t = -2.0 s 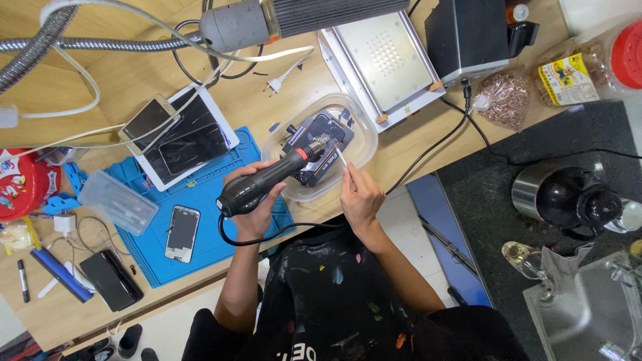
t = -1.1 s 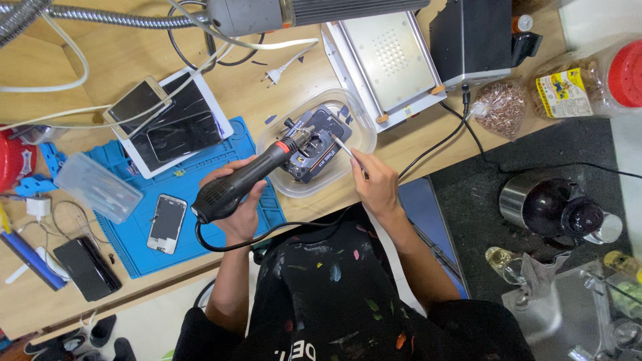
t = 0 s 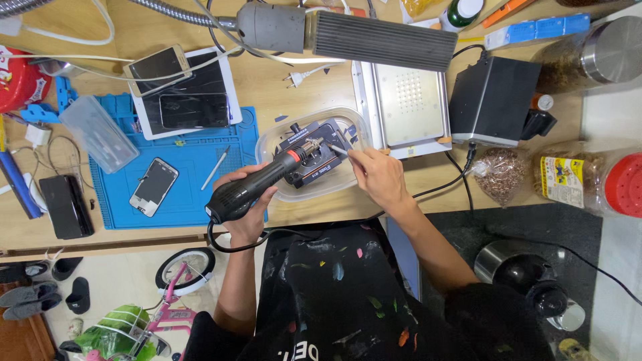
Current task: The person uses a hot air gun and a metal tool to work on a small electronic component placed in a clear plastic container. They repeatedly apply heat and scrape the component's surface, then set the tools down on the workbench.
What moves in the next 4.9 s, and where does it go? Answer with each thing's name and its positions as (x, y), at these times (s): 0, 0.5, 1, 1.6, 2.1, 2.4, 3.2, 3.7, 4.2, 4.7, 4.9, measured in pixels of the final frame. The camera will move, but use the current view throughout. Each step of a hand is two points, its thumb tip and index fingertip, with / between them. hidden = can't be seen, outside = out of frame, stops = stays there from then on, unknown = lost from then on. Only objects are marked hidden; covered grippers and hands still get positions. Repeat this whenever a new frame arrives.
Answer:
black hot air gun: (257, 183) (255, 184) (254, 186) (251, 186) (249, 187) (236, 187) (228, 201) (242, 193) (246, 188) stops
thin metal scraping tool: (343, 152) (344, 157) (338, 163) (334, 166) (334, 163) (340, 163) (342, 169) (341, 165) (341, 161) stops
left hand: (277, 188)/(245, 174) (274, 190)/(241, 177) (274, 191)/(241, 179) (270, 191)/(238, 179) (268, 192)/(237, 180) (253, 192)/(221, 181) (248, 209)/(214, 193) (263, 200)/(231, 182) (268, 195)/(235, 178) stops
right hand: (352, 162)/(351, 154) (353, 163)/(352, 156) (345, 174)/(345, 166) (338, 175)/(340, 170) (342, 170)/(344, 167) (345, 170)/(348, 164) (342, 171)/(346, 168) (343, 168)/(347, 164) stops

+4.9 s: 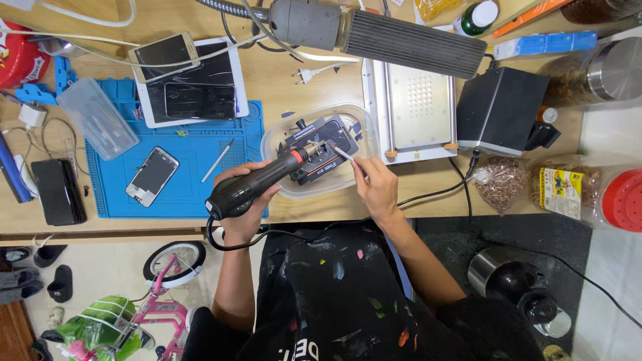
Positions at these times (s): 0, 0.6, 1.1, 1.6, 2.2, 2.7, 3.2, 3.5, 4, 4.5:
black hot air gun: (257, 182) (260, 179) (260, 179) (257, 178) (259, 178) (260, 177) (258, 177) (257, 176) (255, 176) (246, 169)
left hand: (280, 189)/(249, 171) (281, 186)/(249, 170) (281, 187)/(249, 170) (278, 185)/(246, 169) (281, 185)/(248, 169) (280, 185)/(248, 167) (279, 184)/(247, 167) (276, 183)/(245, 167) (275, 182)/(244, 167) (265, 178)/(235, 157)
right hand: (353, 165)/(355, 160) (353, 163)/(354, 160) (348, 167)/(351, 162) (355, 163)/(358, 161) (355, 159)/(357, 157) (352, 157)/(354, 157) (349, 157)/(351, 154) (348, 162)/(349, 156) (342, 163)/(345, 162) (341, 153)/(345, 148)

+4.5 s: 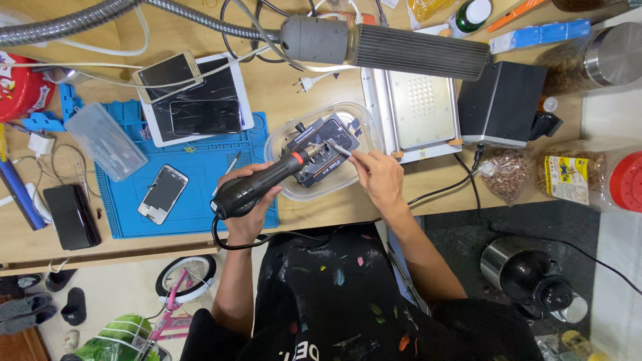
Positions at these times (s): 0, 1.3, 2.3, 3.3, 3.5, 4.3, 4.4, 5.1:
black hot air gun: (262, 182) (243, 179) (239, 181) stops
thin metal scraping tool: (345, 152) (340, 143) (334, 141) stops
left hand: (280, 189)/(251, 171) (262, 184)/(230, 171) (257, 185)/(226, 173) stops
right hand: (350, 157)/(353, 153) (351, 145)/(350, 142) (345, 143)/(346, 137) stops

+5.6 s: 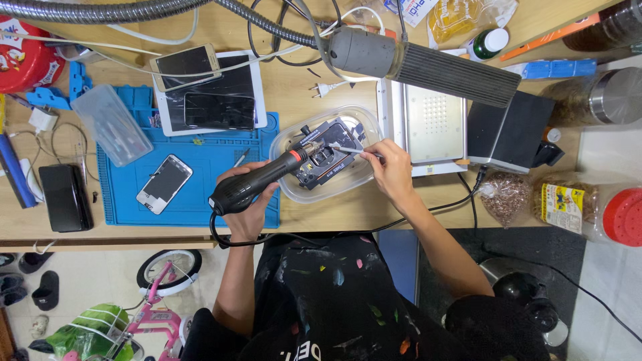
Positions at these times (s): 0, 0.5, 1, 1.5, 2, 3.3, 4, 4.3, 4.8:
black hot air gun: (259, 178) (260, 179) (258, 180) (257, 179) (256, 179) (260, 174) (262, 171) (263, 170) (272, 166)
thin metal scraping tool: (353, 150) (353, 149) (354, 149) (353, 150) (357, 150) (340, 168) stops
left hand: (279, 186)/(249, 170) (279, 185)/(248, 170) (278, 185)/(247, 170) (277, 186)/(247, 170) (277, 185)/(246, 169) (278, 182)/(250, 165) (280, 179)/(253, 161) (281, 178)/(253, 159) (291, 175)/(263, 157)
right hand: (362, 152)/(366, 150) (361, 152)/(365, 149) (365, 149)/(368, 149) (360, 149)/(363, 148) (365, 150)/(368, 149) (339, 174)/(343, 179) stops

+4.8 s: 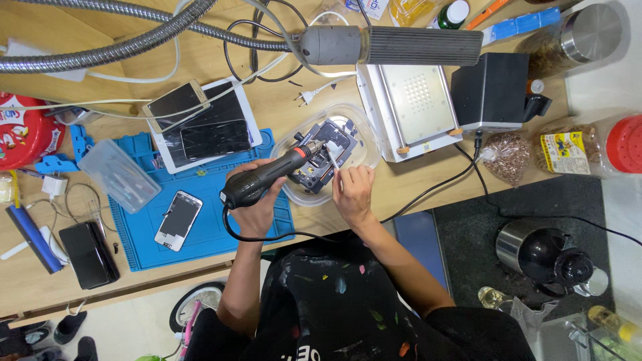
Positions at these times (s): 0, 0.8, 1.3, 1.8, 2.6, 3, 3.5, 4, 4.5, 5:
thin metal scraping tool: (334, 162) (335, 162) (337, 161) (335, 160) (343, 157) (341, 157) (340, 159) (346, 153) (343, 156) (337, 156)
right hand: (335, 172)/(339, 177) (335, 170)/(339, 174) (338, 167)/(341, 168) (334, 169)/(338, 172) (345, 160)/(349, 162) (342, 163)/(346, 165) (340, 166)/(345, 166) (349, 159)/(351, 155) (349, 165)/(350, 161) (342, 164)/(343, 159)

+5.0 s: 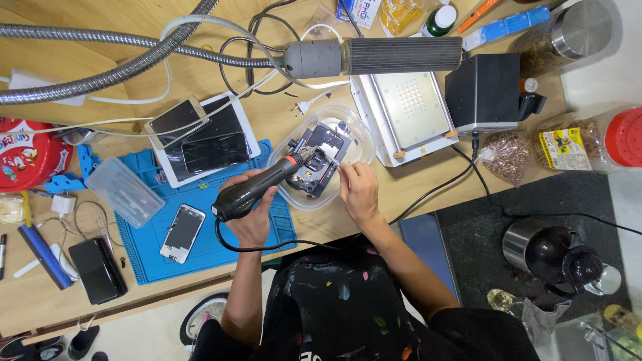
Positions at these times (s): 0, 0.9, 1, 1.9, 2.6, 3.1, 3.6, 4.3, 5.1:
thin metal scraping tool: (335, 162) (339, 158) (337, 157) (338, 143) stops
right hand: (340, 171)/(341, 165) (344, 169)/(348, 167) (343, 169)/(346, 165) (353, 151)/(348, 144) (355, 151)/(346, 145) (355, 147)/(345, 141) (355, 146)/(346, 140) (353, 148)/(346, 142) (347, 146)/(346, 141)

